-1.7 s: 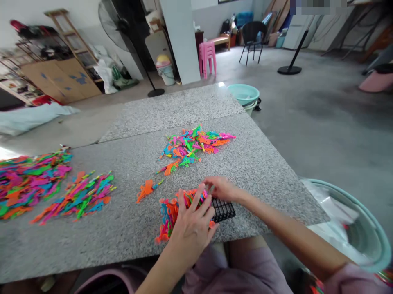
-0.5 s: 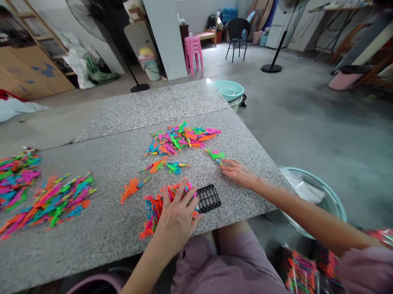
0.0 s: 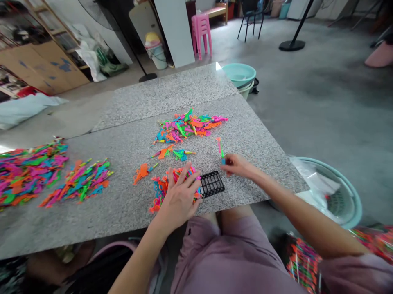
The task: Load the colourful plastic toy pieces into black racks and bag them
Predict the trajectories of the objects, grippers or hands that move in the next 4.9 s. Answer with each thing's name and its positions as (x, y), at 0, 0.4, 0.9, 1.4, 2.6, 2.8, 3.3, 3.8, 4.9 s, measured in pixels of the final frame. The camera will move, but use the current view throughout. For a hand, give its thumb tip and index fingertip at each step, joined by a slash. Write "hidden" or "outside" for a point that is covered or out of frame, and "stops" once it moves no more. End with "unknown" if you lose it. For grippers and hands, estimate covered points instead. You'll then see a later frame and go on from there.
green and pink toy gun: (220, 151) (226, 179) (210, 191) hidden hidden hidden hidden hidden hidden
orange toy gun: hidden hidden hidden hidden hidden hidden (234, 149) hidden (209, 187)
right hand: (220, 169)/(222, 169) (216, 192)/(215, 192) (206, 198)/(204, 192) (189, 159)/(187, 150) (205, 156)/(199, 150) (215, 127)/(209, 123) (236, 144)/(234, 138) unknown

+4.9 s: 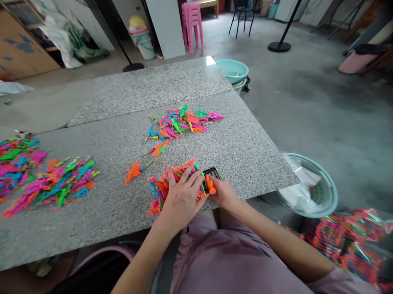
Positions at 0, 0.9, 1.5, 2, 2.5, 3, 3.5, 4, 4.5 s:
orange toy gun: (210, 185) (203, 195) hidden hidden hidden hidden hidden hidden hidden
orange and pink toy gun: hidden hidden (217, 159) (195, 169) (196, 169) hidden hidden hidden hidden
green and blue toy gun: hidden hidden hidden hidden hidden hidden hidden (211, 144) (210, 178)
left hand: (206, 193)/(210, 180) (204, 193)/(206, 181) (196, 190)/(201, 179) (197, 189)/(202, 177) (200, 190)/(202, 176) (197, 193)/(203, 177) (197, 194)/(204, 181) (201, 192)/(203, 182) (202, 192)/(204, 181)
right hand: (210, 191)/(206, 188) (187, 129)/(188, 124) (211, 165)/(207, 161) (194, 170)/(193, 170) (194, 171)/(193, 170) (193, 154)/(188, 148) (189, 133)/(186, 135) (217, 147)/(219, 146) (207, 189)/(206, 187)

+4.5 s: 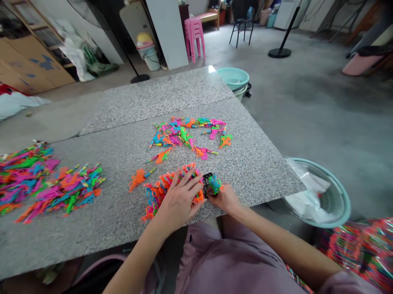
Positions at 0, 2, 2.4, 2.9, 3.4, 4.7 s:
pink and orange toy gun: (201, 152) (208, 155) (203, 171) (198, 175) hidden hidden
green and pink toy gun: hidden hidden (202, 148) (202, 148) (196, 158) (216, 185)
left hand: (205, 199)/(206, 188) (204, 198)/(210, 184) (204, 197)/(208, 187) (205, 196)/(210, 186) (207, 197)/(209, 189) (207, 197)/(213, 176)
right hand: (209, 195)/(209, 193) (216, 168)/(218, 167) (202, 178)/(201, 176) (200, 175)/(197, 173) (194, 160)/(191, 161) (211, 194)/(210, 192)

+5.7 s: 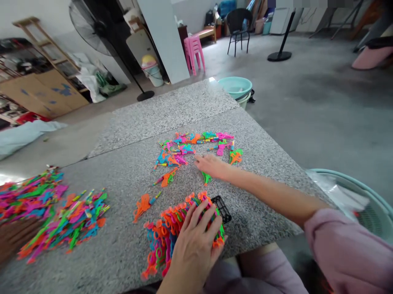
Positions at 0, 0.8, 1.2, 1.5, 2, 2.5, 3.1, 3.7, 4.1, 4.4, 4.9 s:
green toy gun: (206, 175) (215, 204) (211, 200) hidden hidden hidden hidden hidden hidden hidden hidden
orange and green toy gun: (235, 155) (235, 155) (235, 155) (235, 158) (238, 160) (226, 209) hidden hidden hidden hidden hidden
pink and green toy gun: (220, 149) (220, 149) (220, 149) (220, 149) (220, 149) (220, 149) (223, 150) (228, 167) (236, 182) (254, 242) (276, 250)
left hand: (220, 235)/(223, 219) (223, 231)/(225, 218) (222, 227)/(225, 214) (221, 229)/(224, 217) (222, 232)/(225, 218) (222, 231)/(226, 216) (222, 226)/(222, 217) (224, 229)/(224, 217) (240, 254)/(223, 207) (271, 256)/(261, 239) (276, 266)/(288, 274)
right hand: (200, 167)/(198, 169) (213, 203)/(210, 200) (211, 200)/(209, 200) (241, 161)/(231, 156) (243, 168)/(242, 166) (229, 218)/(227, 212) (235, 154)/(227, 148) (227, 156)/(227, 160) (245, 207)/(244, 207) (278, 265)/(271, 237) (277, 264)/(283, 272)

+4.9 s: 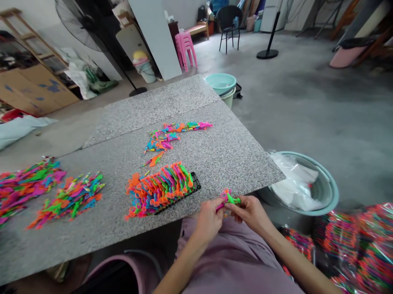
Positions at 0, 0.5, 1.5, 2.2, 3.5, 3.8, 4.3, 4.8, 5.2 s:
pink and green toy gun: (228, 200) (236, 210) (209, 166) (185, 168) hidden hidden hidden hidden hidden
pink toy gun: (204, 125) (204, 125) (204, 125) (204, 125) (200, 155) (207, 167) (199, 174) (194, 180) (191, 178)
left hand: (225, 208)/(233, 212) (231, 219)/(240, 217) (200, 184)/(197, 168) (193, 184)/(194, 171) (190, 186)/(193, 171) (191, 186)/(193, 169) (189, 185)/(188, 164) (194, 185)/(194, 169) (191, 184)/(192, 168)
right hand: (226, 206)/(232, 214) (230, 215)/(237, 229) (212, 177)/(213, 179) (187, 174)/(185, 174) (207, 149)/(206, 152) (203, 185)/(201, 183) (198, 187)/(198, 185) (196, 187)/(193, 188) (196, 189)/(191, 187)

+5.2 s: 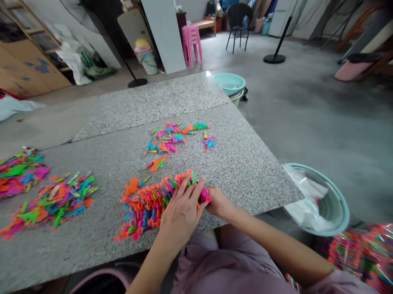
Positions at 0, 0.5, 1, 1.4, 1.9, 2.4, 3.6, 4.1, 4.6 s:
pink toy gun: (205, 195) (205, 196) (196, 200) (196, 200) (196, 200) hidden hidden hidden hidden
blue and pink toy gun: (209, 143) (209, 143) (209, 142) (211, 149) (197, 180) (195, 184) hidden hidden hidden
clear plastic bag: hidden hidden hidden hidden hidden hidden hidden (311, 276) (273, 233)
left hand: (204, 202)/(205, 181) (205, 202)/(200, 177) (199, 200)/(200, 189) (196, 207)/(199, 192) (197, 205)/(201, 191) (197, 203)/(199, 191) outside/(257, 284) (311, 258)/(295, 256) (261, 220)/(250, 220)
right hand: (205, 203)/(199, 200) (201, 210)/(195, 198) (215, 154)/(206, 152) (217, 148)/(215, 150) (195, 188)/(191, 184) (195, 189)/(190, 183) (312, 202)/(323, 210) (306, 241)/(313, 251) (302, 193)/(299, 185)

